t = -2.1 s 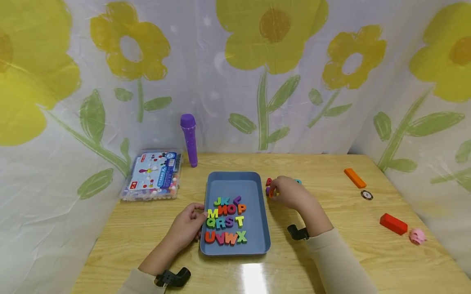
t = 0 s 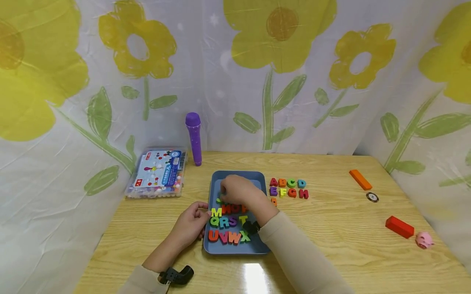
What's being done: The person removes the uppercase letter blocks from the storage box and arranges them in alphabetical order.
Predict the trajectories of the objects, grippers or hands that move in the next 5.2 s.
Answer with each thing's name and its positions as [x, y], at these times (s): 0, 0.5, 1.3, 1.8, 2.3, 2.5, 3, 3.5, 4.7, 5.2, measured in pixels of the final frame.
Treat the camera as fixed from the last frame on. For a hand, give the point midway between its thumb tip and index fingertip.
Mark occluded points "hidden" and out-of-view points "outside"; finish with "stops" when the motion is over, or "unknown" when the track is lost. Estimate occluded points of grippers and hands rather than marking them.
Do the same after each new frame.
green letter J block: [219, 200] [218, 198] [218, 196] [265, 181] [284, 197] [284, 201] [284, 202] hidden hidden [284, 203]
teal letter K block: [229, 200] [229, 200] [229, 200] [229, 200] [229, 200] [229, 200] [229, 200] [229, 200] [229, 197] [278, 181]
right hand: [217, 197] [215, 199] [212, 200] [258, 183] [276, 201] [275, 203] [275, 202] [233, 190] [228, 196] [274, 184]

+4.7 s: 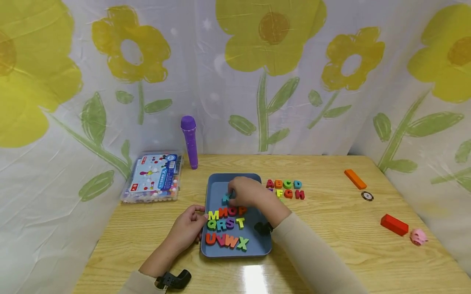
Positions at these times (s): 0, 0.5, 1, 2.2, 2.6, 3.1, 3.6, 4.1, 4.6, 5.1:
teal letter K block: [226, 199] [273, 182] [292, 202] hidden hidden [291, 204] stops
purple letter L block: [238, 201] [238, 201] [238, 201] [238, 201] [236, 199] [237, 198] [278, 181] [305, 204] stops
right hand: [224, 198] [270, 185] [288, 202] [243, 197] [234, 199] [235, 199] [274, 184] [301, 206] [298, 208] [263, 194]

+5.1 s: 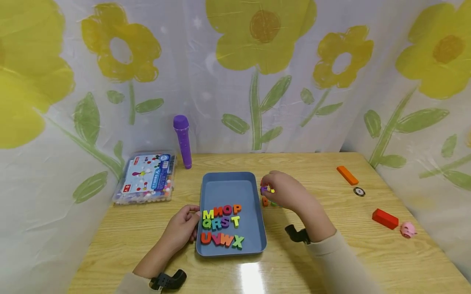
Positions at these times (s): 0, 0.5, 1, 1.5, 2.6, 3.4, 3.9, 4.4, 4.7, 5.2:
yellow letter M block: [208, 215] [207, 215] [208, 212] [240, 188] [267, 211] hidden hidden hidden hidden hidden
right hand: [256, 192] [207, 212] [207, 213] [237, 191] [265, 211] [217, 206] [218, 210] [216, 212] [216, 211] [216, 208]

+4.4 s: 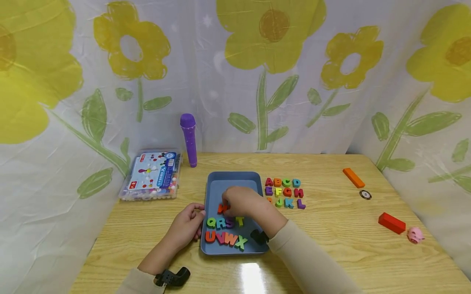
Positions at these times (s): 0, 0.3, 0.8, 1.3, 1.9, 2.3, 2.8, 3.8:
orange-red letter N block: [222, 209] [222, 208] [222, 207] [257, 191] [285, 210] [283, 213] [284, 212] hidden
right hand: [221, 211] [221, 210] [220, 207] [254, 191] [282, 209] [280, 211] [281, 210] [226, 207]

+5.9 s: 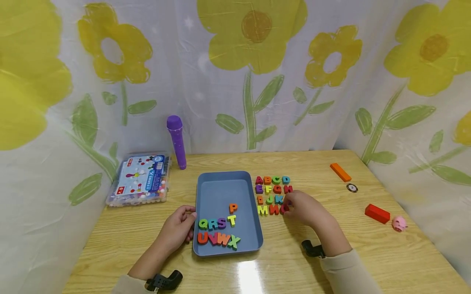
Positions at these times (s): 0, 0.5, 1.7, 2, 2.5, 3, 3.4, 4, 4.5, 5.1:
orange letter P block: [233, 208] [233, 208] [233, 208] [233, 208] [253, 194] [294, 203] [298, 209] stops
right hand: [278, 211] [277, 207] [228, 208] [228, 209] [249, 196] [287, 203] [291, 209] [293, 207] [243, 189] [200, 220]

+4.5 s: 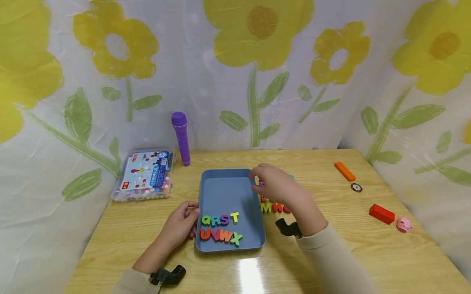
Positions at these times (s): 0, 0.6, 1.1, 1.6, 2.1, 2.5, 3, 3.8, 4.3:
green letter Q block: [206, 220] [205, 220] [206, 217] [207, 214] [242, 194] [274, 210] [268, 219] stops
left hand: [196, 206] [195, 206] [196, 206] [195, 206] [196, 205] [196, 206] [196, 206] [196, 186] [197, 184]
right hand: [246, 186] [203, 217] [203, 217] [202, 214] [236, 196] [267, 211] [263, 220] [227, 207] [213, 219]

